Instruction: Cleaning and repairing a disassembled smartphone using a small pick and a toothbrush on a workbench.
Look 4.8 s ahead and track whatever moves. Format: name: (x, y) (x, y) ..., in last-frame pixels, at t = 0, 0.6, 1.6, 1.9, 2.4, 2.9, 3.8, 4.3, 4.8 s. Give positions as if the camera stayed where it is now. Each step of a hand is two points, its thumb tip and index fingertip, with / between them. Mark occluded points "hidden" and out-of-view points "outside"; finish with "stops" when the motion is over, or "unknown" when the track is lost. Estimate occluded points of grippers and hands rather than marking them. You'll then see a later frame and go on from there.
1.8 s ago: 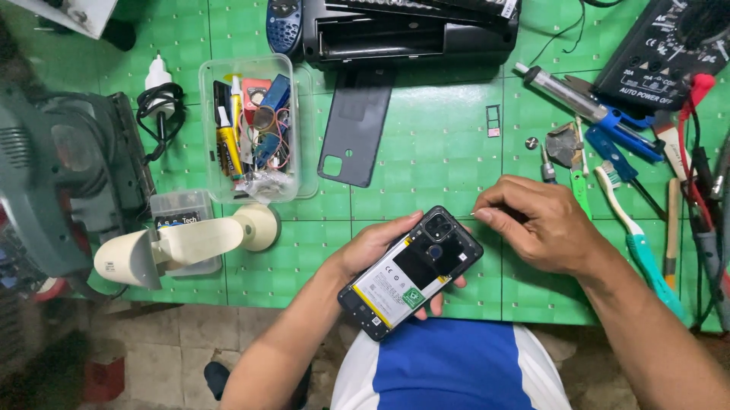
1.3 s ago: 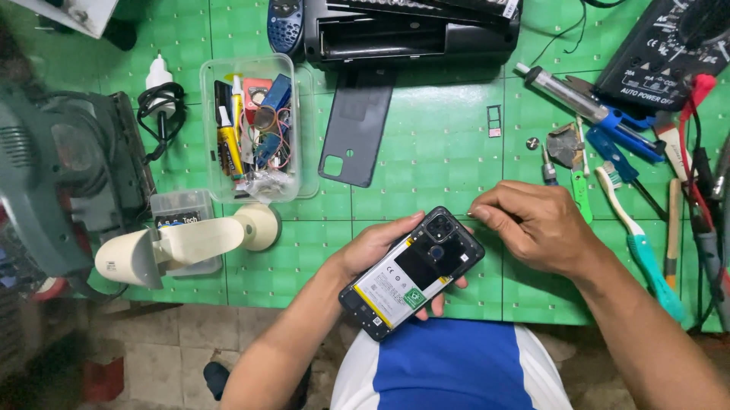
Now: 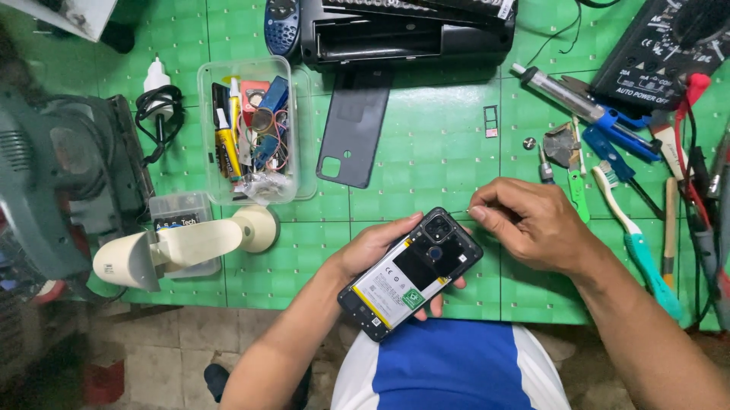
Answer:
left hand: (420, 215)/(466, 261) (420, 211)/(467, 264) (418, 208)/(468, 262) (413, 206)/(467, 232) (392, 204)/(455, 211) (393, 213)/(447, 203) (390, 211)/(451, 215) (387, 207)/(455, 222) (387, 205)/(452, 212)
right hand: (473, 205)/(471, 208) (472, 209)/(468, 215) (475, 219)/(473, 211) (489, 214)/(483, 208) (472, 209)/(473, 205) (451, 213)/(454, 214) (458, 203)/(458, 205) (455, 198)/(455, 198) (447, 206)/(449, 206)

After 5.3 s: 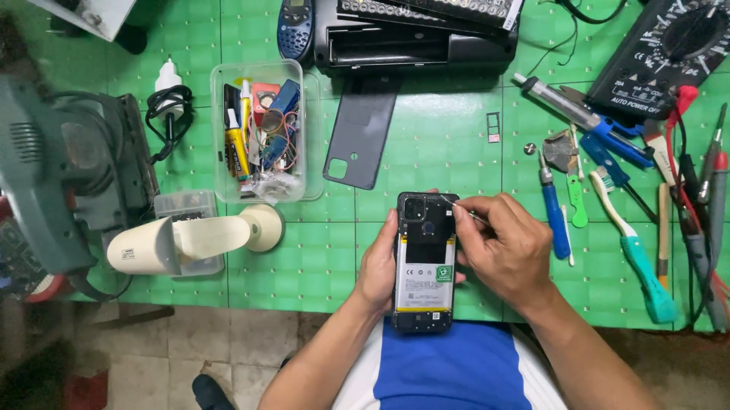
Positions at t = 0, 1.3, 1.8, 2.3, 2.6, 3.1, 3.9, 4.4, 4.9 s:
black smartphone with exposed battery: (425, 263) (435, 242) (438, 234) stops
thin metal pick: (469, 213) (514, 222) (516, 225) (521, 234) (524, 237) (508, 271) (462, 288) (407, 300) (431, 259)
left hand: (399, 205)/(450, 204) (442, 217)/(432, 205) (446, 215)/(403, 176) (455, 215)/(393, 174) (454, 215)/(393, 175) (438, 222)/(409, 197) (450, 295)/(453, 288) (401, 304)/(395, 318) (432, 271)/(430, 276)
right hand: (458, 206)/(460, 208) (526, 227)/(522, 225) (526, 230)/(522, 227) (530, 239)/(530, 236) (532, 244)/(532, 241) (524, 261)/(520, 257) (497, 295)/(482, 279) (620, 215)/(620, 204) (575, 275)/(576, 247)

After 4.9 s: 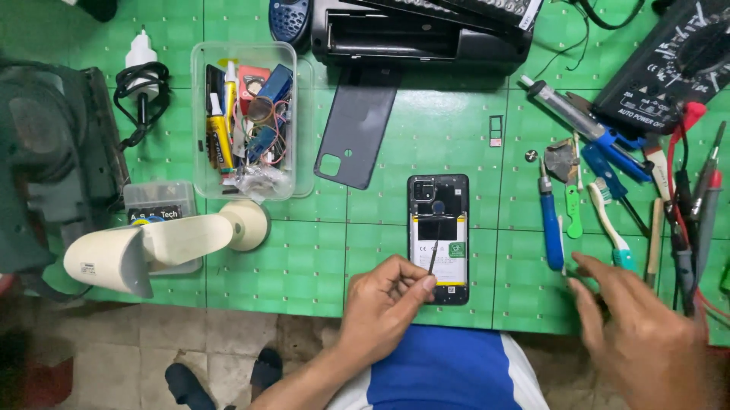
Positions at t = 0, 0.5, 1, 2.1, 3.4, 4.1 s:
thin metal pick: (431, 266) (475, 233) (491, 208) (494, 201) stops
left hand: (432, 280)/(429, 284) (462, 250)/(452, 256) (480, 225)/(410, 169) (476, 217)/(419, 169) stops
right hand: (573, 287)/(577, 259) (480, 233)/(480, 228) (494, 211)/(494, 211) (498, 207)/(492, 199) stops

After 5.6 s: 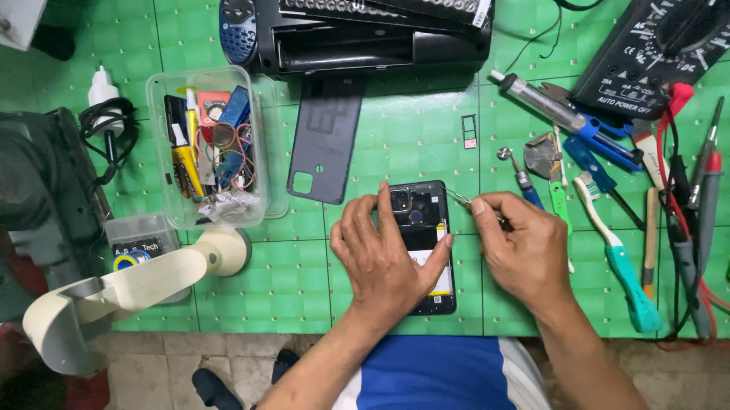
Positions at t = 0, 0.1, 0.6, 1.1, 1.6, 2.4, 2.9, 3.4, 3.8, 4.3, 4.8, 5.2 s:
thin metal pick: (468, 202) (467, 201) (467, 196) (462, 193) (460, 190) (458, 188) (456, 189) stops
blue-handled precision screwdriver: (530, 196) (531, 196) (529, 189) (534, 192) (520, 177) (510, 167) stops
right hand: (479, 205)/(476, 208) (477, 201)/(472, 208) (473, 196)/(474, 203) (472, 187)/(465, 204) (469, 187)/(468, 195) (465, 182)/(470, 197) (463, 177)/(463, 203) (462, 178)/(467, 189) (460, 174)/(464, 199) (459, 183)/(463, 190) (459, 175)/(464, 199) (458, 188)/(461, 188)

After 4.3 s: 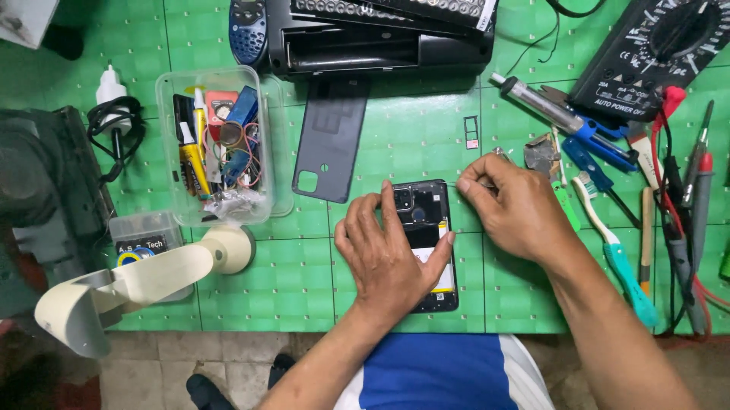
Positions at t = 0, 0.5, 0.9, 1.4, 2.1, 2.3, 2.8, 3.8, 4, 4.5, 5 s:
thin metal pick: (456, 186) (456, 184) (454, 186) (454, 185) (452, 185) (449, 185) (482, 315) (585, 298) (578, 300) (577, 291) hidden
left hand: (451, 228)/(388, 185) (450, 228)/(387, 186) (450, 228)/(385, 186) (448, 228)/(385, 186) (449, 227)/(384, 186) (449, 228)/(385, 187) (461, 323)/(466, 306) (311, 240)/(301, 261) (302, 250)/(297, 278) (243, 288)/(235, 280) (375, 332)/(354, 276)
right hand: (462, 182)/(465, 188) (462, 173)/(467, 197) (461, 186)/(463, 186) (460, 177)/(468, 197) (459, 182)/(462, 195) (453, 178)/(454, 205) (492, 324)/(486, 318) (590, 308)/(586, 303) (584, 307)/(576, 309) (581, 304)/(579, 299) (487, 324)/(475, 284)

